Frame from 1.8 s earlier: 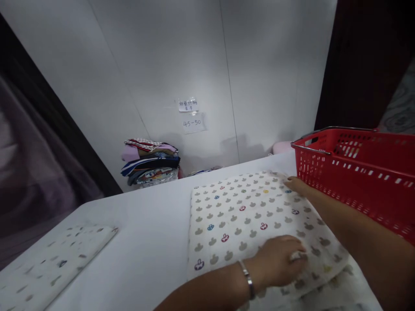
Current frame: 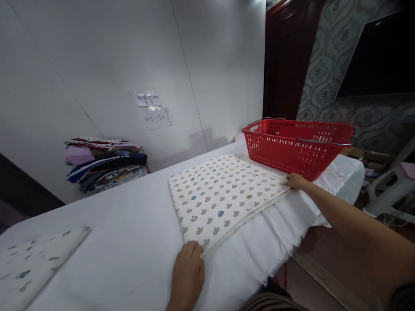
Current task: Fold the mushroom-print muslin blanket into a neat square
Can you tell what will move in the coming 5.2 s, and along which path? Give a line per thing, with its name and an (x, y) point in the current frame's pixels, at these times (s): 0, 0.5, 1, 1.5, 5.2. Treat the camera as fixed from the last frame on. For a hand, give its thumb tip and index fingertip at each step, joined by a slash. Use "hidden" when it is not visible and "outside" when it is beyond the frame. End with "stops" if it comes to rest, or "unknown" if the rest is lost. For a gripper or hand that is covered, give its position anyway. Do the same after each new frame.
mushroom-print muslin blanket: (219, 191) (217, 189) (216, 206) (212, 206) (184, 201)
left hand: (194, 257)/(204, 253) (148, 249)/(152, 244) (115, 293)/(123, 279) (163, 268)/(169, 265) (141, 242)/(128, 235)
right hand: (283, 184)/(284, 182) (273, 185)/(272, 184) (272, 222)/(272, 201) (233, 253)/(228, 249) unknown

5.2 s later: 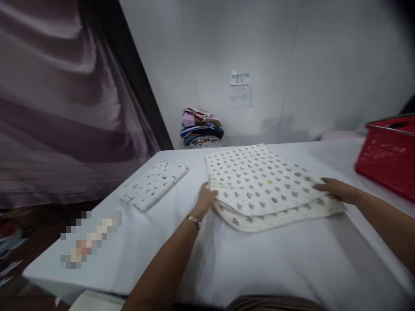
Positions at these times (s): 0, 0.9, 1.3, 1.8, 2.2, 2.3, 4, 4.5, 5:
mushroom-print muslin blanket: (254, 180) (248, 188) (248, 187) stops
left hand: (217, 193)/(209, 183) (211, 228)/(218, 219) (214, 227)/(222, 218) (226, 225)/(236, 221) (219, 225)/(226, 228) (219, 234)/(228, 236) (198, 194)/(196, 194) (210, 166)/(206, 167) (212, 161)/(209, 161)

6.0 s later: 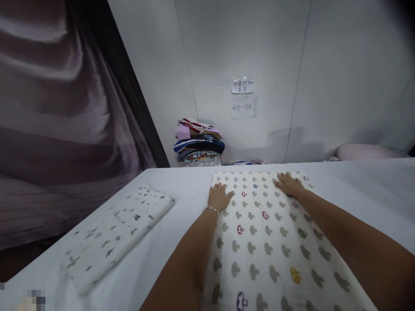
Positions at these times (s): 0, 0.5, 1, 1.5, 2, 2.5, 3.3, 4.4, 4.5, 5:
mushroom-print muslin blanket: (272, 233) (278, 242) (296, 307) outside outside outside outside outside outside outside
left hand: (232, 192)/(225, 185) (225, 240)/(219, 219) (172, 299)/(178, 281) outside outside outside outside outside outside outside
right hand: (276, 181)/(277, 176) (334, 244)/(325, 226) unknown

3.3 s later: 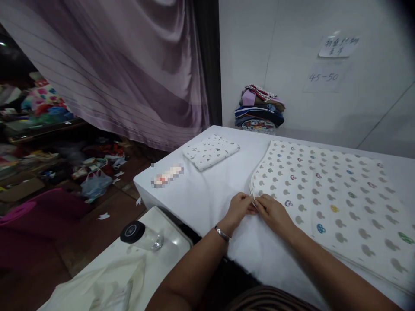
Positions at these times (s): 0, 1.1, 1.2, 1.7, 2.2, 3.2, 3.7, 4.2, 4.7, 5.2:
right hand: (256, 202)/(255, 209) (260, 202)/(260, 208) (258, 204)/(258, 209) (258, 203)/(255, 205) (258, 202)/(258, 209) (257, 203)/(255, 204) (272, 193)/(269, 195) (256, 202)/(257, 204) (260, 202)/(259, 205) (254, 209)/(249, 201)

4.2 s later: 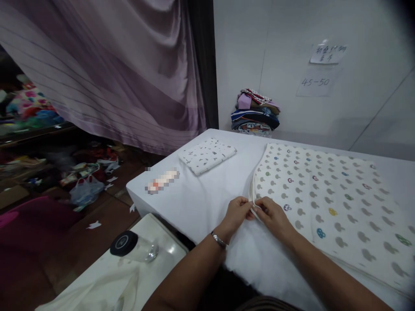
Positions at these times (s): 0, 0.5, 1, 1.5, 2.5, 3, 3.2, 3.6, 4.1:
mushroom-print muslin blanket: (324, 193) (325, 193) (319, 188) (313, 186) (318, 186) (326, 200) (330, 204) (334, 205) (330, 202)
left hand: (253, 203)/(251, 205) (252, 203)/(252, 205) (253, 199)/(247, 203) (248, 197)/(246, 200) (249, 196)/(243, 186) (244, 211)/(241, 198) (243, 214)/(240, 198) (244, 217)/(240, 199) (248, 204)/(242, 197)
right hand: (255, 207)/(256, 209) (259, 207)/(257, 210) (252, 214)/(247, 206) outside/(399, 276) outside unknown

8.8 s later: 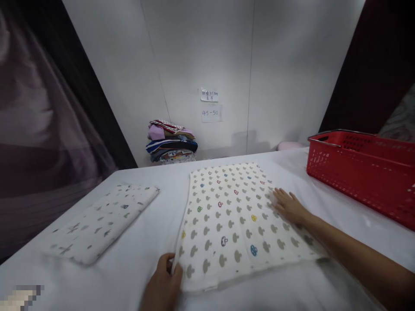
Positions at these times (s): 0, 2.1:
mushroom-print muslin blanket: (235, 210) (244, 211)
left hand: (175, 262)/(174, 256) (176, 274)/(175, 260)
right hand: (273, 203)/(273, 192) (249, 272)/(236, 252)

